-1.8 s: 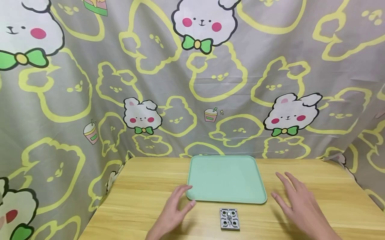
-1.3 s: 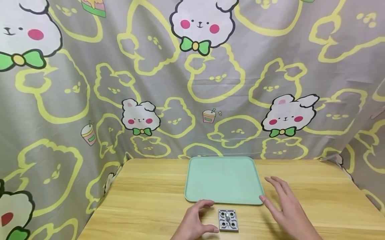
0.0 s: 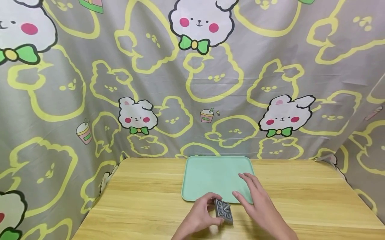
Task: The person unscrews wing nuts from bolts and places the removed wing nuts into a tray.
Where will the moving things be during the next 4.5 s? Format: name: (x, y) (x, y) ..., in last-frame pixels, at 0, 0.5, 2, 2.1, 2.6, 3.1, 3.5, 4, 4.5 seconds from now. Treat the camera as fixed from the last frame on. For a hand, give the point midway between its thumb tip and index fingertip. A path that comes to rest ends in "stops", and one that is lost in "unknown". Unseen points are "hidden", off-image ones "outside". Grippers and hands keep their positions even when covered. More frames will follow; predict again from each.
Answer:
gray metal plate with bolt: (224, 211) (222, 196) (225, 186) (225, 186) (224, 186) (221, 185) stops
silver wing nut: hidden (227, 196) (230, 187) (231, 187) (229, 187) (226, 186) stops
left hand: (224, 212) (226, 195) (228, 188) (229, 187) (228, 185) (224, 186) stops
right hand: (238, 184) (237, 187) (229, 186) (229, 186) (228, 188) (226, 191) (224, 192) (224, 192) (227, 184)

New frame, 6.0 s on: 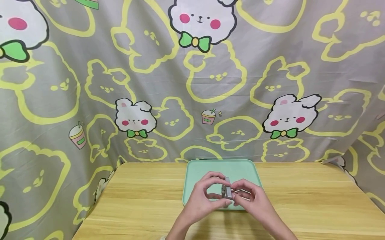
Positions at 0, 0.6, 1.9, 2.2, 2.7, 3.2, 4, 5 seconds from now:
left hand: (232, 195) (229, 191) (228, 191) (232, 195) (235, 200) (235, 198) (229, 193) (226, 190)

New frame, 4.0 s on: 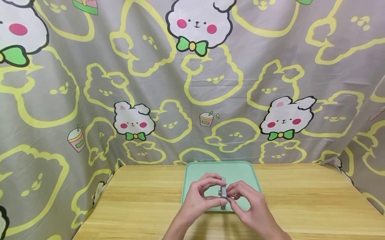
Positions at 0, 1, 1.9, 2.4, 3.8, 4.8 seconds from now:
gray metal plate with bolt: (223, 193) (220, 190) (224, 194) (225, 195) (228, 185) (223, 186)
silver wing nut: (229, 195) (226, 190) hidden hidden (234, 186) (229, 187)
left hand: (227, 194) (224, 191) (231, 199) (231, 201) (232, 187) (227, 187)
right hand: (227, 199) (226, 198) (229, 192) (228, 197) (232, 190) (227, 191)

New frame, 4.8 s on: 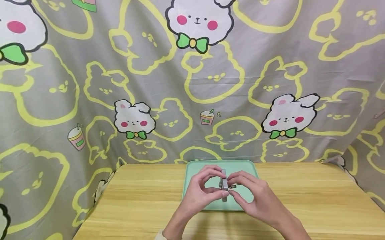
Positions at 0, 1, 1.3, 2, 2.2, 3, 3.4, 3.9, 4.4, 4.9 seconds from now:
left hand: (228, 186) (232, 195) (232, 195) (228, 190) (226, 188) (224, 185) (225, 187) (230, 194) (232, 195) (230, 191)
right hand: (228, 190) (228, 188) (228, 188) (228, 189) (227, 190) (226, 190) (233, 179) (227, 187) stops

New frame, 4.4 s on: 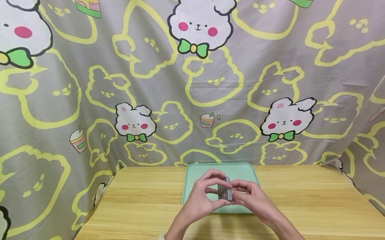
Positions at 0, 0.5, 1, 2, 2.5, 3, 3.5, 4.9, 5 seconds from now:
gray metal plate with bolt: (225, 191) (224, 189) (222, 187) (220, 186) (219, 183) (223, 188) (224, 189) (221, 187) (220, 186)
left hand: (233, 197) (230, 193) (226, 189) (223, 187) (222, 187) (227, 193) (229, 194) (223, 187) (223, 187)
right hand: (228, 191) (229, 189) (226, 191) (225, 194) (231, 182) (227, 187) (227, 190) stops

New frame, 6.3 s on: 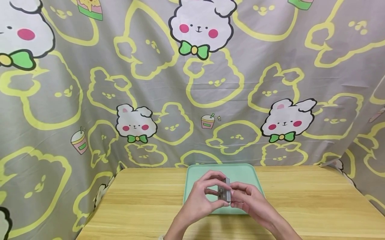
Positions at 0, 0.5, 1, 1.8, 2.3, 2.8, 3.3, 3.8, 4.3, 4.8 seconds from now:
left hand: (232, 199) (231, 199) (229, 195) (225, 190) (224, 189) (225, 191) (230, 195) (231, 197) (231, 196) (229, 194)

